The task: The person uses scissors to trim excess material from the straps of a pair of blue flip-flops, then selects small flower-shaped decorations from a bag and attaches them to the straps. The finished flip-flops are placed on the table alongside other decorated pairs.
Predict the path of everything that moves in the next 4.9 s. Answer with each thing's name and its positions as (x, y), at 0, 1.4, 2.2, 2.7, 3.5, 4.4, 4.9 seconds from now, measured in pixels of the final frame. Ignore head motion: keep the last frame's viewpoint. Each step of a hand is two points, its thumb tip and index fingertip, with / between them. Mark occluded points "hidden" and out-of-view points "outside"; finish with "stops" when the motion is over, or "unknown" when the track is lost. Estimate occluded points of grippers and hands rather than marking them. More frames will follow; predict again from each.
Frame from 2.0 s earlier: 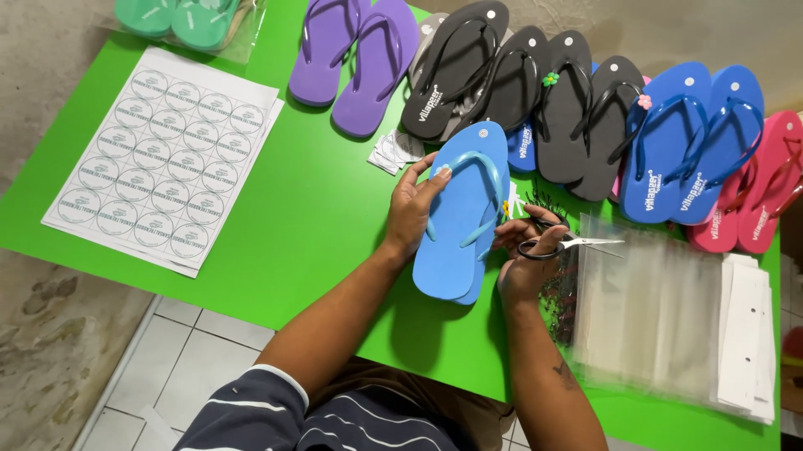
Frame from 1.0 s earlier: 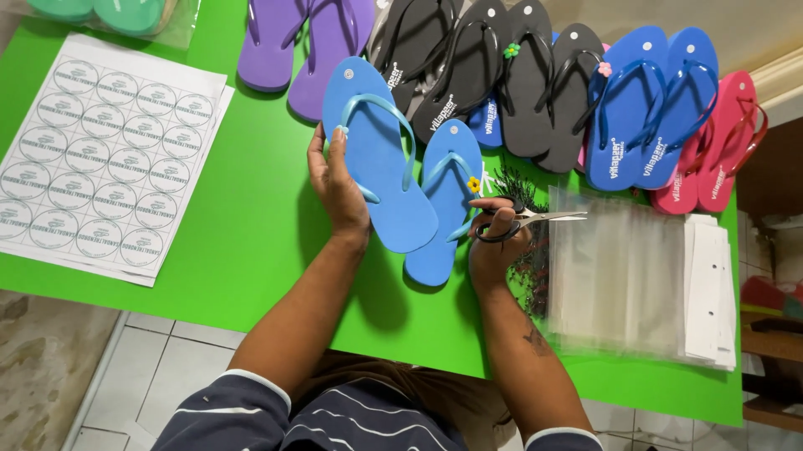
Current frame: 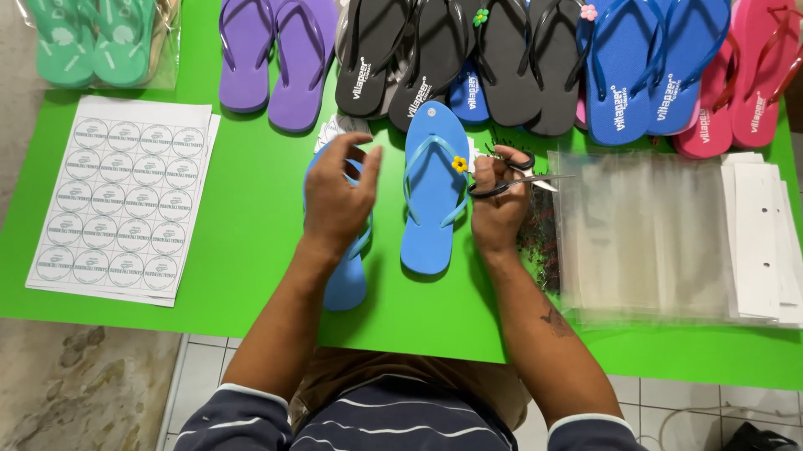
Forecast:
light blue flip-flop with yellow flower: (434, 188) (435, 208) (452, 229) (455, 98) (471, 65) (513, 97) (526, 105)
black-handled scissors: (521, 178) (533, 177) (546, 169) (534, 172) (448, 203) (442, 209) (443, 208)
left hand: (381, 148)/(373, 136) (417, 156)/(414, 174) (407, 149)/(404, 137) (359, 128)/(370, 127) (375, 130)/(380, 117) (417, 162)/(414, 155) (419, 164)/(420, 160)
right hand: (481, 157)/(493, 149) (481, 167)/(493, 155) (501, 170)/(499, 154) (534, 170)/(479, 169) (418, 222)/(427, 240) (431, 222)/(432, 245) (419, 226)/(455, 222)

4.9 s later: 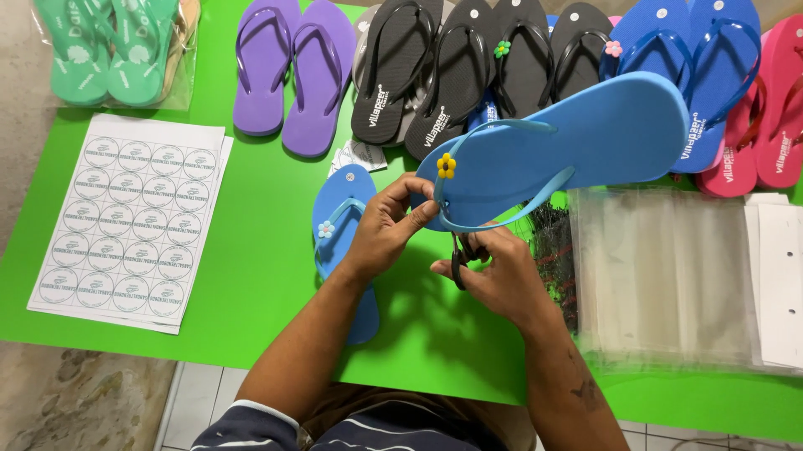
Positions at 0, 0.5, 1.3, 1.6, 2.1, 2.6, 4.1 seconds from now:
light blue flip-flop with yellow flower: (550, 149) (553, 167) (555, 177) (551, 168) (552, 167) (553, 165) (539, 147)

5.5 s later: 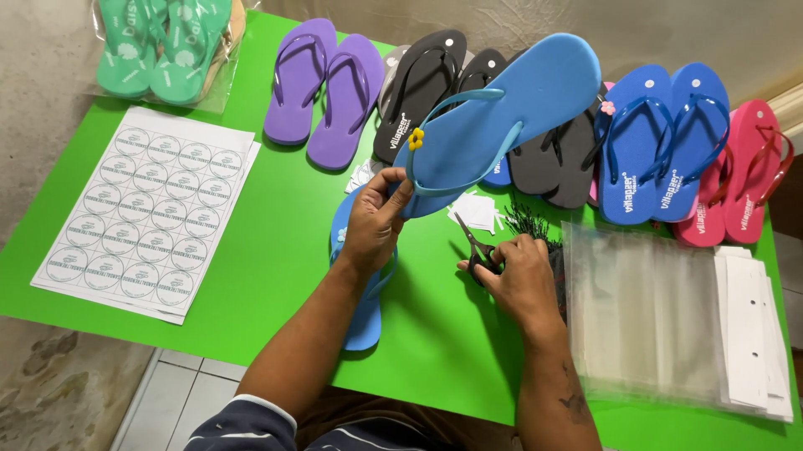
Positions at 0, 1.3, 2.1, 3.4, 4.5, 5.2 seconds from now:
light blue flip-flop with yellow flower: (497, 123) (530, 221) (441, 214) (442, 248) (421, 261) (421, 257)
left hand: (411, 180)/(412, 176) (464, 242)/(463, 231) (409, 191)/(405, 174) (322, 281)/(316, 249) (342, 230)/(329, 196) (363, 205)/(395, 204)
right hand: (476, 272)/(495, 268) (583, 224)/(582, 228) (460, 260)/(462, 251) (460, 287)/(474, 260) (382, 343)/(411, 296) (381, 342)/(394, 305)

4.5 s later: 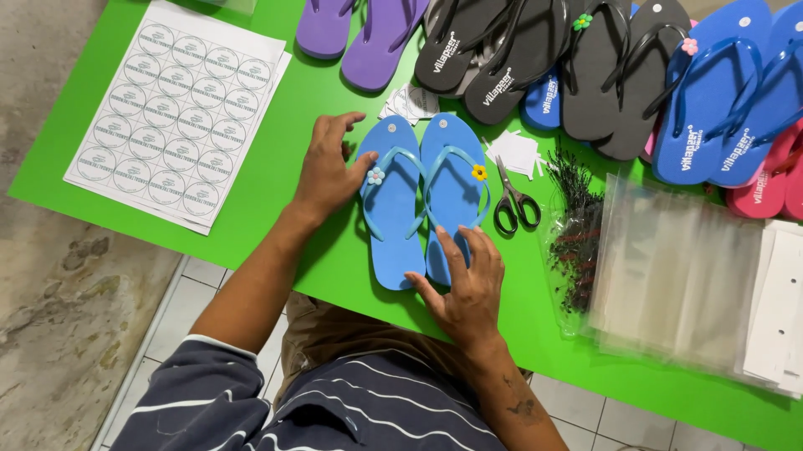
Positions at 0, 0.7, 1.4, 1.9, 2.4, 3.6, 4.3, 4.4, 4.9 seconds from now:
left hand: (373, 157)/(362, 117) (398, 130)/(431, 133) (410, 134)/(436, 128) (410, 132)/(434, 130) (409, 135)/(432, 127) (551, 256)/(564, 245) (574, 193)/(566, 193) (569, 189)/(565, 188) (567, 196)/(575, 187)
right hand: (406, 273)/(440, 231) (404, 273)/(421, 237) (397, 282)/(414, 235) (399, 277)/(408, 238) (398, 278)/(407, 238) (638, 181)/(620, 186) (633, 177)/(614, 185) stops

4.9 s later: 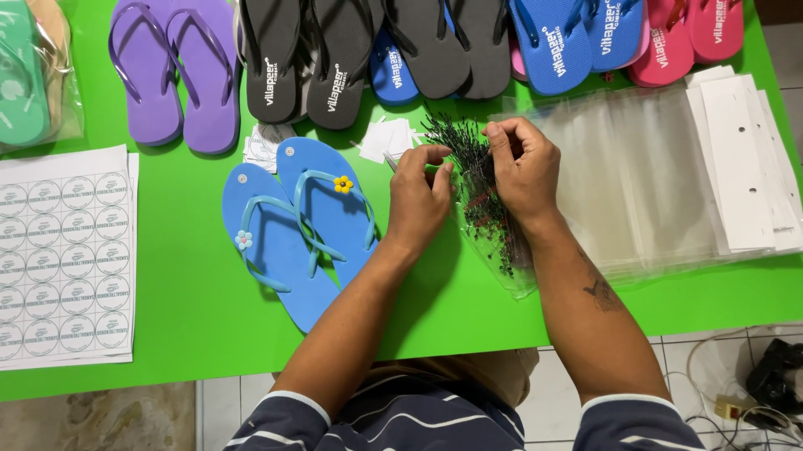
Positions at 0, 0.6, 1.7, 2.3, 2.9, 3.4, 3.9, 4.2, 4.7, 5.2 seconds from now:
left hand: (445, 165)/(448, 152) (462, 178)/(460, 169) (460, 179)/(464, 166) (448, 171)/(458, 170) (448, 152)/(447, 148) (418, 142)/(419, 137) (425, 141)/(426, 140) (441, 144)/(440, 140) (458, 167)/(453, 159) (476, 190)/(466, 184)
right hand: (492, 120)/(485, 134) (489, 120)/(483, 135) (489, 120)/(484, 135) (490, 120)/(483, 134) (458, 153)/(457, 140) (461, 161)/(461, 156) (455, 170)/(459, 164) (460, 170)/(462, 158) (476, 132)/(478, 131) (469, 138)/(471, 140)

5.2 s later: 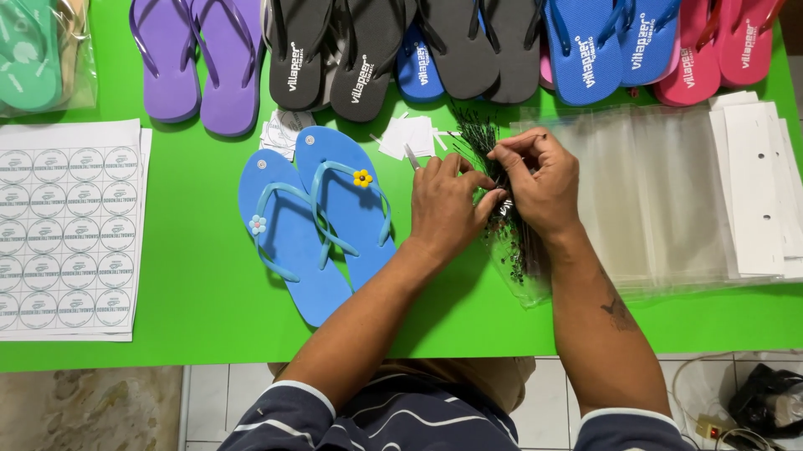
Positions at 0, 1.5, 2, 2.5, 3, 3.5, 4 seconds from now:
left hand: (496, 195)/(487, 188) (503, 191)/(497, 191) (459, 160)/(459, 154) (472, 161)/(461, 170) (474, 159)/(468, 169) (455, 145)/(454, 156) (479, 172)/(468, 181)
right hand: (497, 143)/(499, 145) (520, 128)/(525, 128) (529, 124)/(535, 123) (502, 138)/(507, 142) (481, 165)/(483, 147) (479, 165)/(485, 148) (484, 162)/(488, 136)

